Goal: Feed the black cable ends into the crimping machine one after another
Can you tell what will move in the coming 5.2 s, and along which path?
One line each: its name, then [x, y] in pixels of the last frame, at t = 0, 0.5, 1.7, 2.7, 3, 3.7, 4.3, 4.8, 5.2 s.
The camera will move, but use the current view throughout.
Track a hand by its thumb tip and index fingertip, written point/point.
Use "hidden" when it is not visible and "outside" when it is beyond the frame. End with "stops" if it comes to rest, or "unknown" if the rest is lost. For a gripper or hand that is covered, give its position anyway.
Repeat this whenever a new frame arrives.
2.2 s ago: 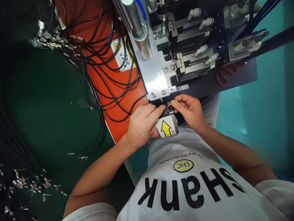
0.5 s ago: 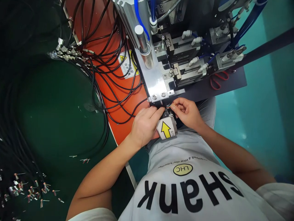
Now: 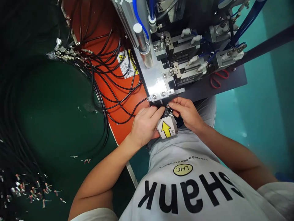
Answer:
black cable with stripped end: hidden hidden hidden hidden hidden hidden [80, 108] [91, 120] [93, 120]
left hand: [159, 116]/[164, 109] [158, 114]/[166, 109] [151, 124]/[159, 111] [145, 127]/[153, 115] [148, 127]/[154, 115] [149, 130]/[155, 118] [121, 128]/[125, 117] [98, 138]/[99, 140] [100, 139]/[102, 137]
right hand: [168, 103]/[170, 106] [174, 103]/[172, 105] [171, 103]/[173, 107] [178, 113]/[171, 108] [181, 108]/[178, 103] [186, 115]/[183, 111] [194, 113]/[190, 109] stops

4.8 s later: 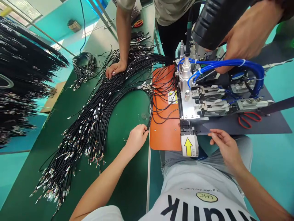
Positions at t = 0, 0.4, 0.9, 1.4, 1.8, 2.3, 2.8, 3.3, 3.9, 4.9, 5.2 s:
black cable with stripped end: [150, 120] [150, 120] [156, 119] [163, 120] [165, 125] [166, 127] [167, 124] stops
left hand: [147, 131]/[147, 133] [147, 133]/[148, 132] [151, 132]/[160, 129] [178, 135]/[178, 134] [186, 145]/[185, 143] [186, 142]/[181, 147] [193, 136]/[195, 138] [192, 136]/[190, 137] [193, 136]/[192, 135] [192, 133]/[191, 133] [191, 133]/[189, 134]
right hand: [213, 134]/[212, 131] [214, 135]/[212, 132] [217, 135]/[214, 133] [216, 135]/[214, 133] [199, 138]/[196, 135] [197, 142]/[196, 140] [201, 134]/[200, 135] [197, 137]/[196, 138] [194, 136]/[194, 138] [193, 136]/[194, 139] [193, 137]/[192, 140]

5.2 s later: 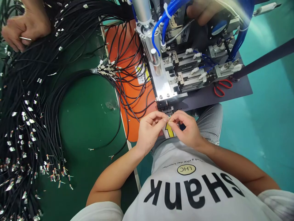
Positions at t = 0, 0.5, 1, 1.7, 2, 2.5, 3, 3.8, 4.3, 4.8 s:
left hand: [168, 118]/[167, 120] [170, 120]/[167, 121] [169, 118]/[167, 120] [169, 118]/[166, 120] [169, 118]/[166, 120] [163, 118]/[166, 116] [161, 111]/[167, 108] [161, 111]/[168, 107] stops
right hand: [171, 122]/[171, 126] [170, 119]/[171, 121] [168, 121]/[170, 120] [172, 117]/[170, 118] [170, 118]/[169, 119] [176, 109]/[177, 112] [172, 103]/[174, 107] [172, 104]/[174, 107] [173, 104]/[175, 107] [175, 109]/[174, 110]

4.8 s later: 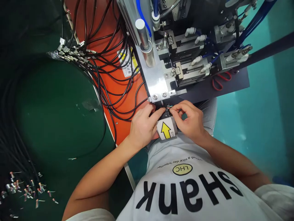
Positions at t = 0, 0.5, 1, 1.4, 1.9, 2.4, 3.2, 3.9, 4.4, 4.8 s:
black cable with stripped end: [119, 118] [118, 117] [118, 117] [120, 118] [118, 117] [117, 117] [113, 112] stops
black cable with stripped end: [114, 125] [114, 125] [114, 125] [114, 125] [114, 125] [114, 125] [103, 113] [123, 113] [109, 126] [113, 123]
left hand: [157, 116]/[164, 109] [155, 116]/[164, 109] [157, 116]/[162, 110] [156, 121]/[163, 109] [149, 127]/[153, 113] [146, 128]/[150, 113] [122, 137]/[123, 129] [145, 142]/[147, 131] [154, 134]/[150, 136] [170, 139]/[167, 135]
right hand: [173, 111]/[172, 112] [172, 104]/[171, 106] [172, 104]/[172, 106] [177, 109]/[171, 105] [170, 104]/[172, 109] [170, 104]/[172, 111] [189, 115]/[187, 117] [197, 121]/[195, 125] [176, 139]/[173, 129] [174, 136]/[172, 137]

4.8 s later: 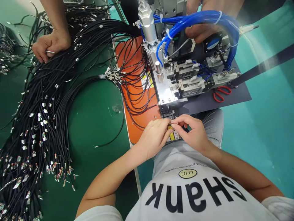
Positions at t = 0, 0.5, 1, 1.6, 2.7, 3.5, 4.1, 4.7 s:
black cable with stripped end: [132, 120] [135, 116] [134, 115] [132, 120] [134, 115] [134, 115] [134, 112] [135, 112]
left hand: [172, 129]/[170, 128] [171, 123]/[175, 124] [171, 121]/[171, 118] [167, 124]/[169, 123] [166, 117]/[167, 120] [168, 120]/[166, 119] [169, 120]/[168, 120] [169, 121]/[169, 118]
right hand: [174, 125]/[173, 126] [178, 119]/[177, 120] [173, 119]/[173, 122] [176, 125]/[175, 128] [172, 121]/[172, 124] [172, 122]/[171, 124] stops

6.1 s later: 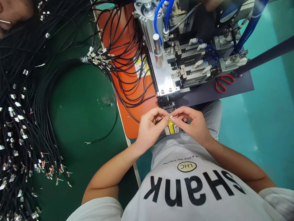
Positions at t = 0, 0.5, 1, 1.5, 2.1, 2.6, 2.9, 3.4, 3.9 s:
left hand: [173, 117]/[170, 118] [171, 116]/[169, 117] [169, 116]/[169, 116] [169, 116]/[168, 117] [169, 114]/[167, 116] [171, 116]/[168, 117] [171, 115]/[171, 115] [169, 114]/[170, 110] [166, 107]/[172, 104]
right hand: [172, 119]/[172, 117] [174, 117]/[173, 116] [172, 120]/[171, 122] [172, 121]/[172, 124] [172, 119]/[171, 119] [172, 116]/[172, 116] [173, 113]/[173, 115] [176, 109]/[176, 111] [175, 101]/[176, 102]

